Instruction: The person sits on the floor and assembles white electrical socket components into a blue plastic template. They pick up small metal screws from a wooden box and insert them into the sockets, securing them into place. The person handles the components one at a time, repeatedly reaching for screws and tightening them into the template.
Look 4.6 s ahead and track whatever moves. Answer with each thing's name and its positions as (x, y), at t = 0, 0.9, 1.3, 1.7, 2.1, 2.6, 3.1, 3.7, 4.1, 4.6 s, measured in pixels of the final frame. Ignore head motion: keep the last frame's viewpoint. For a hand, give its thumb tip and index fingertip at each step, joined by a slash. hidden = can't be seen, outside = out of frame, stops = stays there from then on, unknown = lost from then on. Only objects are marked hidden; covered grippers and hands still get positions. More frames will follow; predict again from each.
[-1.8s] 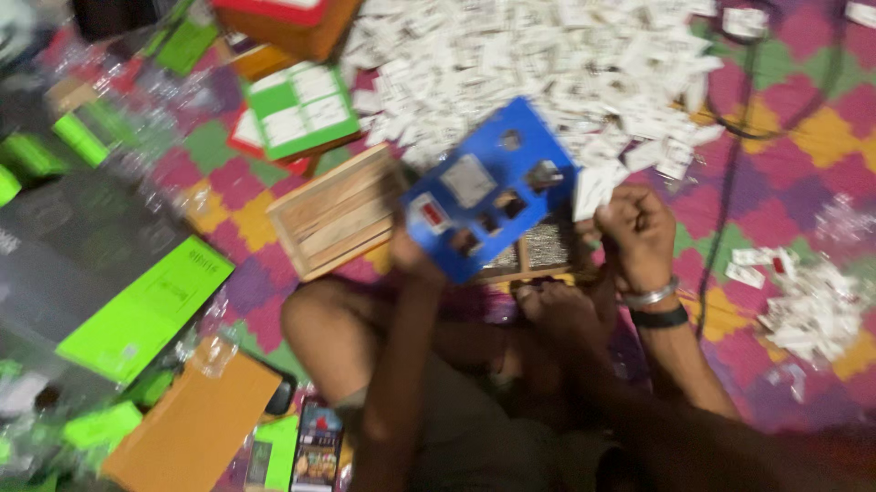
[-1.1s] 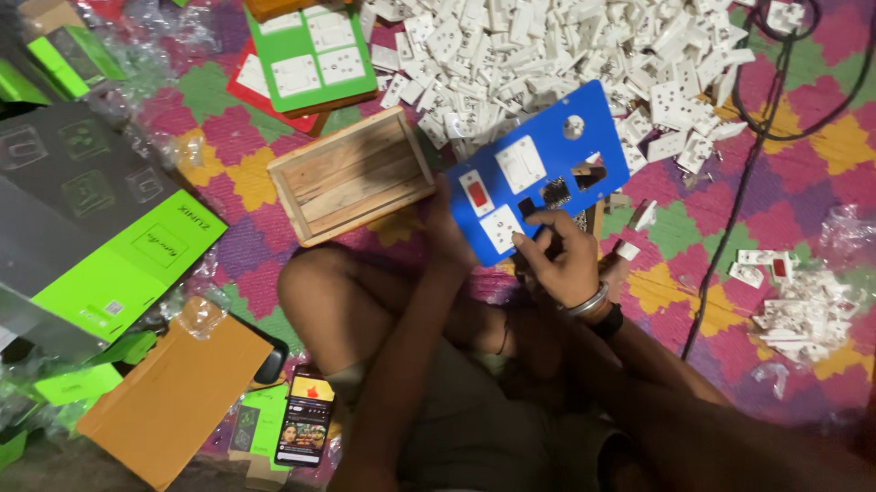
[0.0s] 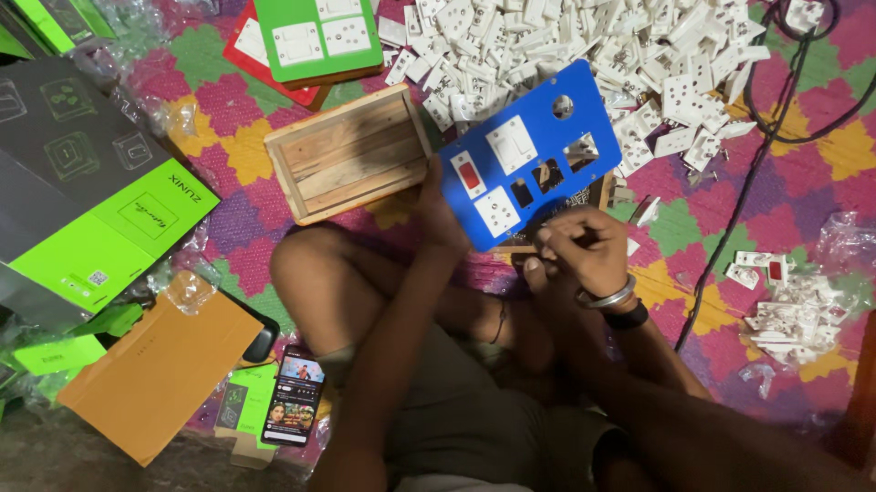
blue plastic switchboard plate: (528, 154) (534, 146) (516, 142) (531, 154) (554, 175) (556, 180) (543, 161) (606, 142) (616, 150) (487, 95)
white five-pin socket: (497, 212) (503, 208) (488, 202) (500, 212) (518, 228) (517, 236) (514, 220) (567, 210) (570, 204) (449, 144)
left hand: (433, 157)/(470, 140) (430, 162)/(470, 141) (416, 158)/(451, 139) (438, 161)/(476, 145) (473, 176)/(511, 172) (485, 183)/(522, 170) (448, 171)/(488, 156) (548, 259)/(513, 175) (543, 229)/(571, 205) (455, 170)/(447, 154)
right hand: (547, 234)/(553, 228) (534, 226)/(547, 237) (553, 220)/(557, 215) (564, 223)/(563, 214) (533, 224)/(528, 218) (526, 227)/(527, 222) (557, 212)/(568, 228) (642, 189)/(646, 197) (645, 170)/(656, 174) (536, 262)/(533, 247)

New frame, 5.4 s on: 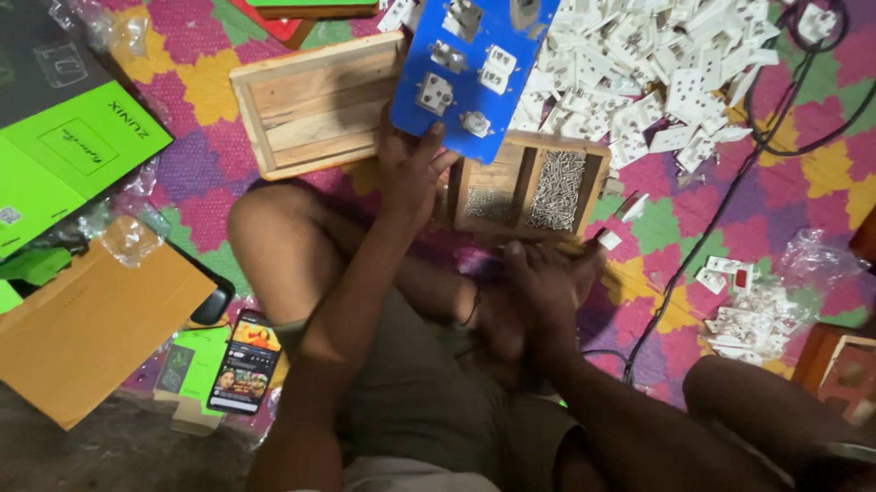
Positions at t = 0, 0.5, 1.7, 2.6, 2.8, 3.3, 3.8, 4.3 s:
blue plastic switchboard plate: (475, 55) (465, 68) (461, 65) (479, 63) (482, 60) (492, 63) (551, 90) (553, 98)
white five-pin socket: (435, 93) (429, 103) (431, 93) (442, 103) (443, 101) (452, 104) (499, 135) (504, 142)
left hand: (438, 131)/(412, 100) (436, 132)/(409, 102) (439, 130)/(412, 96) (449, 135)/(426, 104) (449, 135)/(427, 102) (456, 138)/(439, 108) (496, 169)/(482, 134) (502, 174)/(489, 133)
right hand: (515, 269)/(513, 245) (517, 269)/(513, 248) (480, 213)/(480, 204) (496, 216)/(498, 216) (491, 214)/(488, 202) (493, 217)/(490, 205) (526, 144)/(552, 138) (531, 157)/(560, 157)

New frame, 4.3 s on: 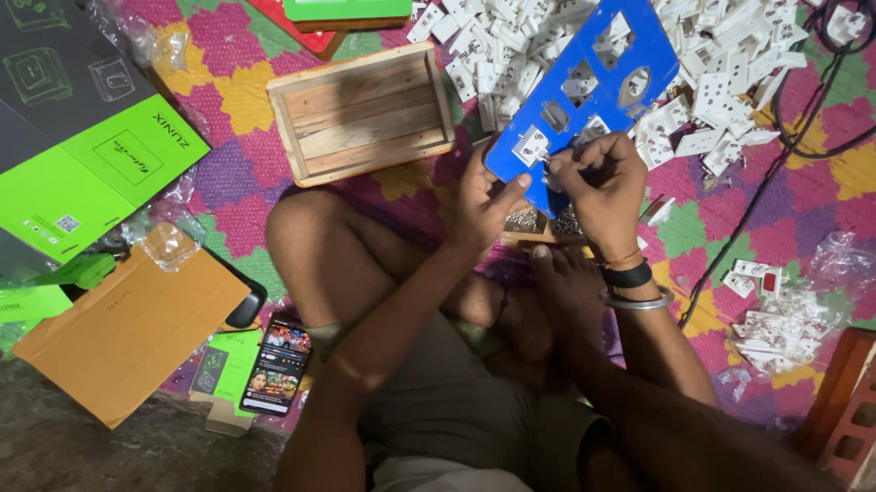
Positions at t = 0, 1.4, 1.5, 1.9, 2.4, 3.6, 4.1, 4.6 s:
blue plastic switchboard plate: (582, 102) (581, 99) (581, 100) (582, 102) (582, 104) (543, 79) (546, 67) (563, 73)
white five-pin socket: (530, 145) (530, 139) (531, 143) (533, 142) (532, 144) (497, 108) (496, 111) (513, 123)
left hand: (527, 177)/(514, 136) (526, 173)/(512, 136) (527, 174)/(513, 136) (528, 174)/(514, 135) (528, 176)/(512, 137) (496, 142)/(493, 120) (496, 145)/(488, 118) (508, 158)/(494, 116)
right hand: (556, 161)/(587, 161) (536, 183)/(574, 156) (535, 182)/(573, 159) (535, 186)/(574, 157) (535, 184)/(579, 158) (511, 216)/(530, 217) (516, 221)/(510, 210) (557, 201)/(551, 191)

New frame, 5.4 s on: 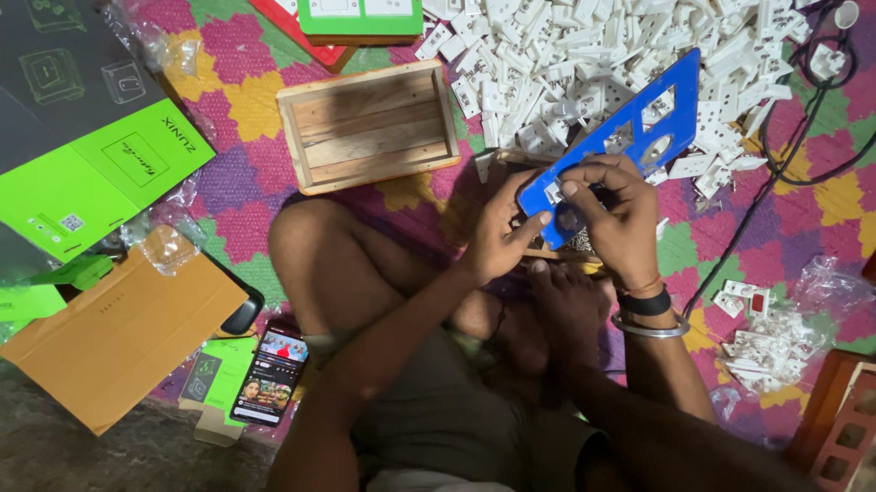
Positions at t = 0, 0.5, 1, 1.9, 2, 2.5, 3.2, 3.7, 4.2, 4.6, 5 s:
blue plastic switchboard plate: (612, 145) (613, 145) (616, 156) (636, 154) (645, 159) (645, 143) (507, 102) (505, 114) (471, 83) (465, 85) (451, 71)
white five-pin socket: (553, 190) (555, 192) (560, 199) (559, 186) (559, 184) (558, 175) (453, 161) (456, 166) (430, 147) (426, 147) (415, 139)
left hand: (550, 215)/(548, 174) (549, 217)/(547, 176) (552, 223)/(552, 181) (556, 224)/(565, 186) (557, 224)/(570, 191) (508, 167)/(515, 126) (397, 117)/(444, 94) (405, 124)/(446, 103) (372, 116)/(411, 87) (366, 116)/(405, 87) (354, 114)/(391, 83)
right hand: (567, 187)/(569, 181) (567, 185)/(572, 178) (581, 174)/(594, 175) (591, 192)/(615, 188) (611, 191)/(630, 187) (650, 209)/(648, 190) (674, 147)/(695, 124) (643, 143)/(647, 120) (629, 118)/(638, 100) (664, 88)/(670, 84) (670, 53)/(675, 42)

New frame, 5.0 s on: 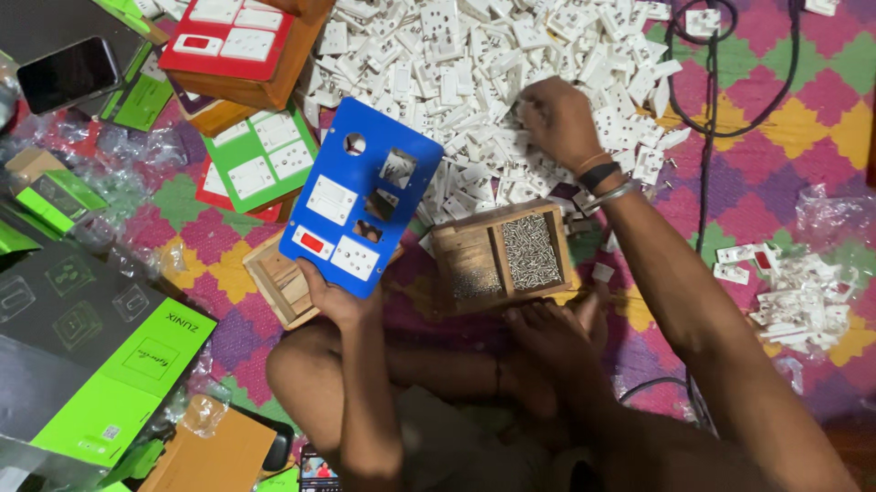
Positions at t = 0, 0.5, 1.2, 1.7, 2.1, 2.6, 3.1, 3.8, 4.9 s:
blue plastic switchboard plate: (361, 197) (390, 192) (464, 222) (470, 223) (470, 225) (418, 210) (442, 217) (460, 224) (469, 218)
white five-pin socket: (355, 258) (377, 253) (440, 274) (449, 273) (450, 274) (403, 266) (426, 268) (442, 273) (451, 271)
narrow white switch: hidden (518, 126) (463, 266) (461, 261) (464, 260) (424, 244) (447, 250) (464, 257) (473, 252)
left hand: (296, 263)/(319, 226) (317, 253)/(339, 216) (388, 253)/(413, 235) (398, 253)/(417, 233) (400, 254)/(421, 234) (348, 257)/(366, 230) (373, 254)/(398, 230) (393, 255)/(412, 236) (398, 255)/(422, 235)
right hand: (525, 106)/(524, 97) (523, 143)/(526, 131) (479, 263)/(481, 256) (464, 274)/(474, 257) (465, 275)/(479, 259) (509, 282)/(510, 259) (513, 273)/(512, 268) (480, 280)/(476, 275) (489, 270)/(507, 283)

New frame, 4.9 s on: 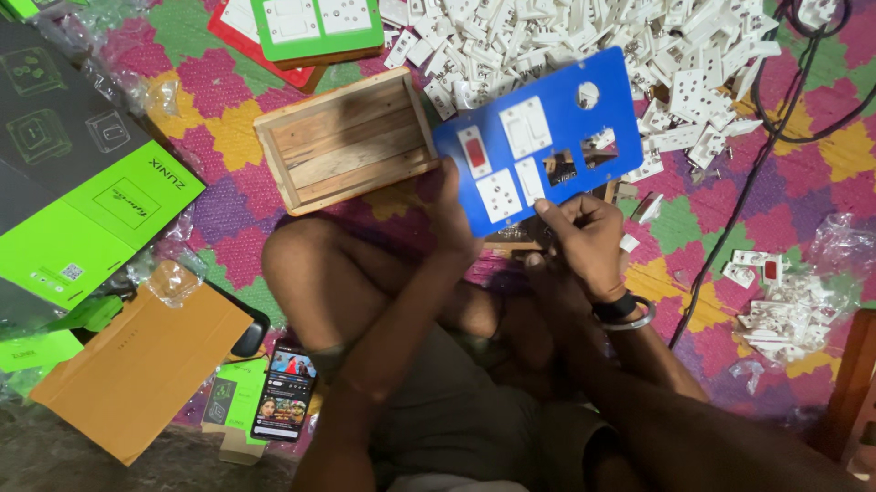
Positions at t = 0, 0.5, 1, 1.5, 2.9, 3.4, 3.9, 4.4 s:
blue plastic switchboard plate: (538, 142) (503, 125) (524, 147) (560, 172) (577, 144) (609, 140) (512, 112) (462, 95)
white five-pin socket: (498, 195) (470, 178) (492, 193) (515, 214) (528, 195) (495, 178) (466, 163) (420, 142)
narrow white switch: (530, 182) (499, 163) (520, 181) (545, 206) (562, 183) (576, 179) (486, 132) (431, 109)
left hand: (447, 162)/(476, 147) (415, 150)/(439, 130) (445, 156)/(469, 141) (476, 175)/(494, 162) (479, 156)/(489, 130) (567, 253)/(593, 190) (469, 194)/(471, 174) (417, 164)/(407, 138)
right hand: (544, 206)/(557, 224) (553, 212)/(558, 208) (576, 217)/(575, 197) (564, 205)/(564, 197) (617, 177)/(606, 174) (643, 151)/(630, 157) (561, 158)/(561, 153) (497, 224)/(488, 208)

